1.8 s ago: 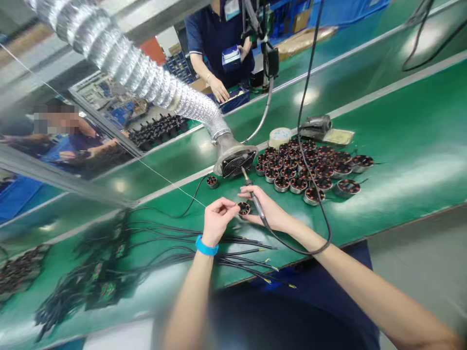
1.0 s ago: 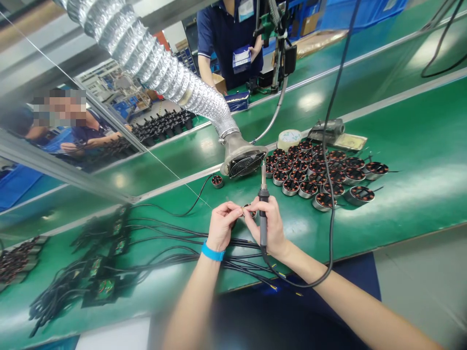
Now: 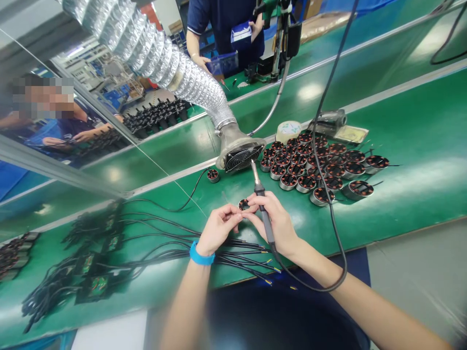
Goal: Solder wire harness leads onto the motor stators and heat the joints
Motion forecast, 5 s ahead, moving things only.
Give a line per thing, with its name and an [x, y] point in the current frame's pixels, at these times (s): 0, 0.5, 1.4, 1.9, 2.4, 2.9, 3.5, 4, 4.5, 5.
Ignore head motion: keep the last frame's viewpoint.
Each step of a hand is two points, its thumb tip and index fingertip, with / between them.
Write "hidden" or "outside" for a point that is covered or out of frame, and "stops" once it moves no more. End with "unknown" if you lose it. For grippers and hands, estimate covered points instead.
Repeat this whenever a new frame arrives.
soldering iron with grey handle: [264, 209] [294, 217] [283, 211] [289, 208] [285, 214] [284, 211] [289, 210] [265, 205] [261, 204] [257, 207]
thin silver solder wire: [171, 178] [169, 185] [170, 186] [172, 186] [174, 187] [174, 188] [174, 188] [173, 187] [169, 183] [176, 175]
left hand: [245, 215]/[244, 219] [236, 207]/[235, 211] [236, 206]/[235, 210] [236, 206]/[236, 210] [235, 206]/[236, 211] [235, 206]/[235, 210] [235, 206]/[236, 210] [236, 206]/[235, 211] [233, 203]/[231, 208] [239, 206]/[240, 210]
right hand: [248, 212]/[248, 206] [275, 203]/[262, 198] [268, 200]/[254, 203] [280, 196]/[265, 196] [270, 203]/[255, 205] [270, 200]/[255, 202] [277, 198]/[266, 192] [254, 213]/[252, 188] [247, 212]/[248, 190] [244, 216]/[244, 191]

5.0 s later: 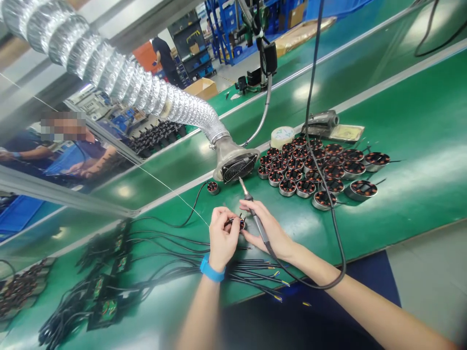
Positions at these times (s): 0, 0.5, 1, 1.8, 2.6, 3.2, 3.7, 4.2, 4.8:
soldering iron with grey handle: [255, 218] [254, 215] [259, 218] [290, 215] [290, 211] [288, 217] [262, 215] [252, 217] [255, 217]
black wire harness cable: [179, 238] [179, 237] [182, 236] [185, 233] [186, 233] [187, 231] [185, 233] [182, 234] [181, 236]
thin silver solder wire: [174, 193] [175, 193] [179, 191] [182, 197] [183, 199] [184, 198] [182, 198] [180, 197] [180, 190]
right hand: [244, 228]/[240, 202] [246, 218]/[238, 206] [250, 221]/[243, 209] [277, 206]/[263, 213] [277, 201]/[264, 210] [270, 207]/[260, 208] [252, 216]/[245, 202] [246, 219]/[236, 211] [247, 220]/[238, 210]

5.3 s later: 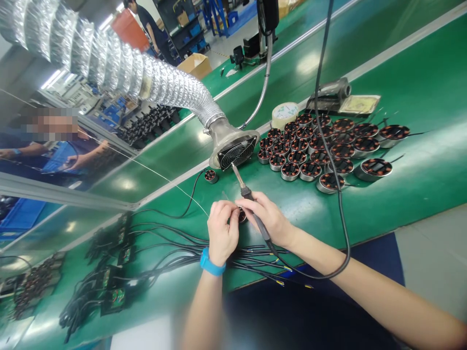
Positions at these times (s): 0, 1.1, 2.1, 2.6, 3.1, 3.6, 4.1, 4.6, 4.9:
soldering iron with grey handle: [252, 207] [288, 201] [291, 202] [279, 206] [254, 206] [256, 199] stops
round motor stator with copper windings: [241, 215] [241, 215] [241, 214] [242, 215] [241, 214] [248, 204] stops
black wire harness cable: [178, 230] [179, 229] [180, 228] [178, 229] [179, 234] [178, 237] [223, 235] [227, 234] [227, 235]
thin silver solder wire: [172, 182] [175, 187] [176, 187] [174, 185] [166, 182] [162, 183] [162, 171] [165, 177] [166, 181]
left hand: [237, 210]/[241, 216] [237, 207]/[240, 216] [237, 206]/[240, 216] [237, 207]/[240, 216] [237, 208]/[241, 216] [231, 206]/[236, 212] [236, 194]/[235, 201] [250, 206]/[242, 209] [249, 210]/[240, 209]
right hand: [247, 211]/[234, 201] [274, 192]/[261, 201] [277, 192]/[263, 200] [261, 199]/[253, 194] [242, 224]/[239, 197] [250, 211]/[241, 194] [255, 209]/[242, 195] stops

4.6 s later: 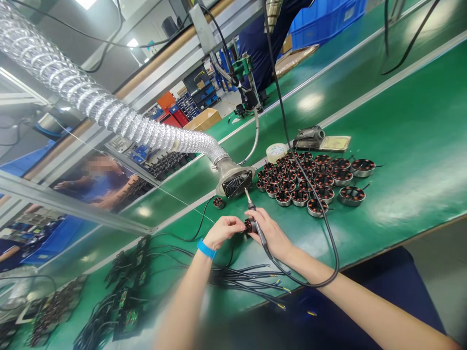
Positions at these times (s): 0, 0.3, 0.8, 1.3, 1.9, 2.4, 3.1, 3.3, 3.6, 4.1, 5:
soldering iron with grey handle: [256, 221] [256, 223] [256, 222] [256, 224] [254, 225] [254, 226] [272, 199] [277, 196] [279, 195] [274, 198] [270, 213]
round motor stator with copper windings: [250, 226] [249, 226] [250, 225] [250, 227] [249, 226] [248, 227] [215, 202] [214, 201] [213, 201] [211, 201] [216, 202]
black wire harness cable: [231, 255] [231, 255] [232, 256] [231, 257] [189, 254] [229, 257] [217, 239] [217, 234] [217, 235] [189, 254] [221, 236]
thin silver solder wire: [182, 202] [183, 206] [185, 194] [186, 194] [188, 185] [181, 209] [158, 210] [169, 195] [173, 221] [171, 195] [185, 185]
left hand: [248, 227]/[243, 231] [247, 230]/[242, 231] [249, 231]/[243, 232] [245, 230]/[244, 231] [238, 232]/[239, 236] [241, 229]/[239, 237] [214, 199]/[214, 202] [212, 214]/[219, 216] [240, 269]/[243, 262] [221, 213]/[216, 208] [221, 207]/[219, 205]
right hand: [255, 232]/[245, 216] [255, 231]/[244, 217] [255, 232]/[244, 216] [255, 232]/[244, 217] [257, 232]/[242, 220] [252, 232]/[242, 220] [273, 209]/[262, 197] [277, 206]/[266, 194] [281, 201]/[270, 193] [279, 205]/[266, 197] [272, 214]/[260, 210]

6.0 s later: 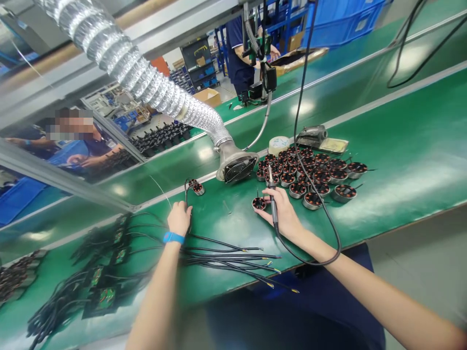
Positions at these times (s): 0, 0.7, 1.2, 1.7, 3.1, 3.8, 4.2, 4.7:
soldering iron with grey handle: [273, 198] [264, 210] [267, 209] [265, 209] [258, 209] [248, 213] [243, 213] [239, 216]
round motor stator with copper windings: [259, 204] [249, 217] [249, 216] [250, 218] [241, 218] [239, 219] [236, 218] [234, 219]
black wire harness cable: [188, 216] [196, 222] stops
black wire harness cable: hidden hidden hidden hidden [182, 249] [176, 245] stops
thin silver solder wire: [158, 186] [181, 188] [189, 177] [189, 188] [182, 189] [172, 187] stops
left hand: [190, 206]/[186, 207] [242, 217]/[244, 223] [258, 202]/[256, 207] [260, 208]/[255, 215] [245, 252]/[247, 254] [228, 216]/[231, 219] [229, 220]/[230, 221] [227, 220]/[226, 221]
right hand: [258, 209]/[263, 193] [249, 220]/[254, 202] [249, 222]/[258, 202] [248, 221]/[257, 201] [241, 222]/[247, 201] [245, 218]/[235, 211] [235, 218]/[230, 208] [230, 223]/[226, 215]

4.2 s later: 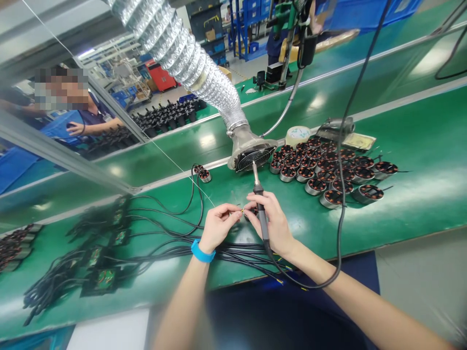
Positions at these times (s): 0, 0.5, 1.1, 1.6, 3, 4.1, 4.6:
soldering iron with grey handle: [260, 206] [257, 209] [260, 209] [297, 224] [296, 215] [292, 224] [293, 222]
thin silver solder wire: [179, 168] [176, 169] [185, 167] [182, 170] [185, 172] stops
right hand: [250, 210]/[247, 200] [244, 216]/[243, 207] [250, 216]/[246, 205] [277, 211]/[266, 207] [286, 204]/[272, 205] [277, 213]/[265, 214] [277, 211]/[265, 213]

